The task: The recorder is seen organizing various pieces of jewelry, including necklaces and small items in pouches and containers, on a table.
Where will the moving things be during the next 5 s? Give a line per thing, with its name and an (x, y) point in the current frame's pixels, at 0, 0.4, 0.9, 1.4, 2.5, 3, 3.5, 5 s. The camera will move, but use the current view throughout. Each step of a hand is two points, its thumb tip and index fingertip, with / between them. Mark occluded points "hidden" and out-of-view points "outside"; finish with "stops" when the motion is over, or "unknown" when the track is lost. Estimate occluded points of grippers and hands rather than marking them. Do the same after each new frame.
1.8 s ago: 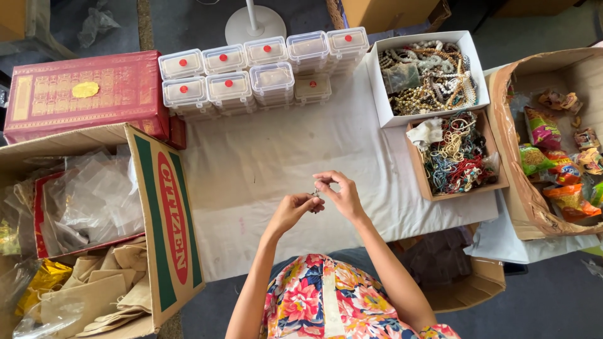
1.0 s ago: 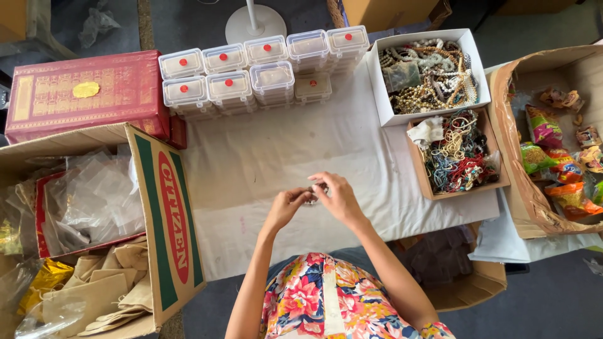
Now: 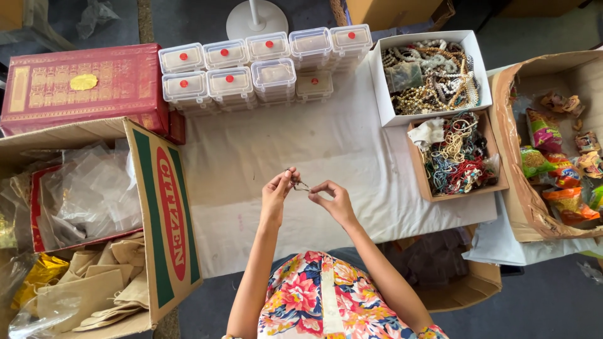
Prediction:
dark beaded necklace: (299, 184) (306, 186) (306, 202) (295, 188) (295, 185) (303, 190) (311, 192) hidden
left hand: (288, 173)/(294, 170) (301, 182)/(303, 176) (311, 196)/(313, 203) (282, 172)/(289, 166) (277, 172)/(284, 168) (298, 187)/(303, 182) (318, 195)/(318, 196) (314, 202)/(314, 205)
right hand: (311, 196)/(313, 192) (308, 200)/(303, 191) (320, 191)/(312, 194) (303, 209)/(303, 197) (309, 201)/(311, 193) (309, 205)/(305, 198) (320, 191)/(316, 187) (317, 189)/(310, 194)

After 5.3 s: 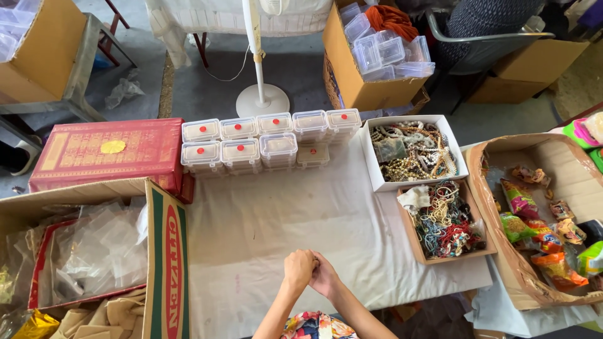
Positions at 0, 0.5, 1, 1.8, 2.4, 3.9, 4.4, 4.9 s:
dark beaded necklace: (315, 265) hidden hidden hidden hidden (312, 255) (312, 259) (311, 251)
left hand: (316, 260)/(310, 263) (317, 264)/(311, 265) (321, 262)/(314, 264) (319, 264)/(313, 264) (322, 263)/(313, 264) (301, 244)/(298, 243) (286, 251)/(284, 250) (280, 259)/(279, 261)
right hand: (312, 251)/(312, 258) (314, 250)/(312, 255) (318, 250)/(314, 252) (317, 251)/(312, 255) (316, 252)/(314, 257) (317, 246)/(311, 245) (313, 248)/(307, 248) (311, 238)/(306, 223)

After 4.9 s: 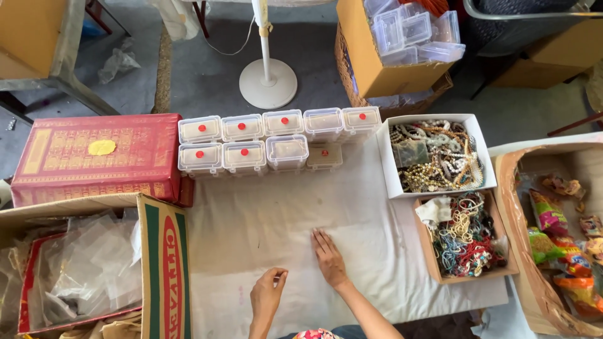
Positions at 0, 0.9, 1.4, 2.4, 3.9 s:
dark beaded necklace: (317, 260) (316, 245) (317, 247) stops
left hand: (285, 272)/(284, 273) (313, 264)/(307, 237) (313, 257)/(311, 240) (302, 282)/(289, 247) (113, 259)/(108, 258)
right hand: (318, 248)/(313, 233) (322, 260)/(321, 234) stops

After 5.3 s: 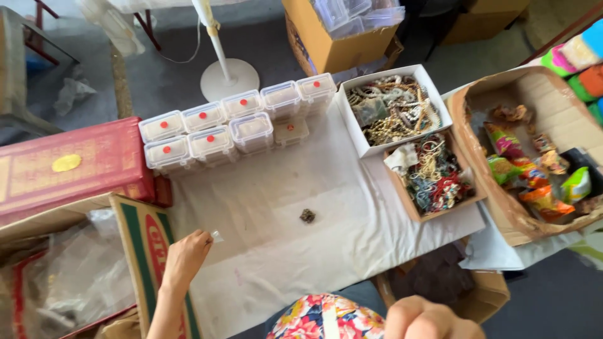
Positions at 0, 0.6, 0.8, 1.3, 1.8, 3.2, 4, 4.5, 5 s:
small clear zip bag: (215, 236) (245, 236) (280, 228) (298, 234) (297, 225) (303, 238) (300, 242) (302, 233) (305, 232)
left hand: (211, 240)/(208, 241) (247, 247)/(241, 244) (288, 242)/(281, 241) (309, 244)/(302, 237) (301, 236)/(299, 233) (301, 241)/(295, 232) (313, 253)/(300, 224) stops

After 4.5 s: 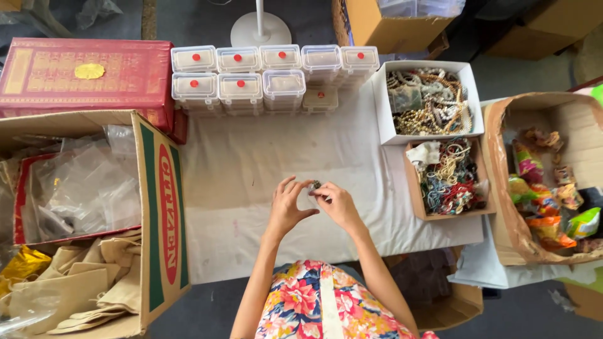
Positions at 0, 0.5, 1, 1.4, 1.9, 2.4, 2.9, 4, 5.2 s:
dark beaded necklace: (316, 185) (316, 185) (316, 185) (315, 187) (313, 199) (317, 188) (314, 189) (311, 199) (318, 180)
small clear zip bag: (311, 192) (313, 192) (296, 188) (294, 199) (296, 197) (304, 196) (303, 191) (310, 200) (320, 176)
left hand: (316, 214)/(311, 181) (320, 215)/(310, 182) (302, 204)/(288, 178) (300, 214)/(287, 188) (303, 211)/(290, 187) (307, 213)/(295, 188) (311, 209)/(295, 187) (315, 212)/(304, 190) (300, 195)/(278, 175)
right hand: (318, 197)/(312, 193) (322, 196)/(317, 189) (321, 188)/(320, 180) (312, 197)/(308, 188) (315, 206)/(312, 202) (313, 186)/(310, 181) (306, 194)/(306, 183) (312, 197)/(315, 189) (326, 179)/(325, 175)

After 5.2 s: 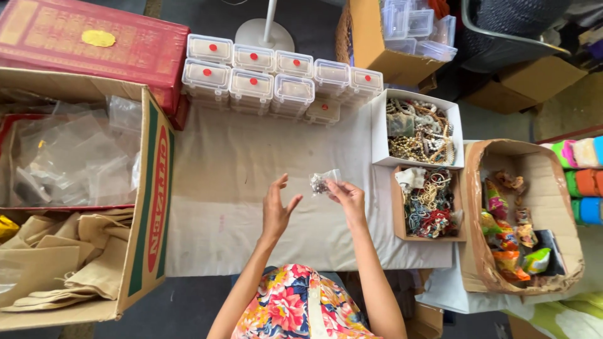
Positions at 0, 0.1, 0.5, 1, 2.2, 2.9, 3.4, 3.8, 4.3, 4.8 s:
dark beaded necklace: (319, 186) (324, 188) (339, 179) (344, 182) (312, 203) (311, 193) (311, 197) stops
small clear zip bag: (324, 182) (327, 183) (335, 173) (341, 176) (311, 197) (311, 193) (310, 197) stops
left hand: (303, 197)/(286, 174) (300, 194)/(285, 174) (293, 189)/(287, 180) (297, 190)/(297, 188) (309, 195)/(309, 189) (315, 198)/(311, 190) (303, 191)/(304, 190) (303, 188)/(304, 190) (307, 201)/(304, 187) (299, 201)/(295, 188)
right hand: (330, 185)/(329, 182) (334, 185)/(331, 182) (332, 178)/(334, 176) (346, 180)/(345, 177) (319, 197)/(315, 193) (328, 192)/(321, 189) (321, 193)/(317, 189) (320, 192)/(316, 191) (327, 193)/(323, 191) (325, 194)/(322, 192)

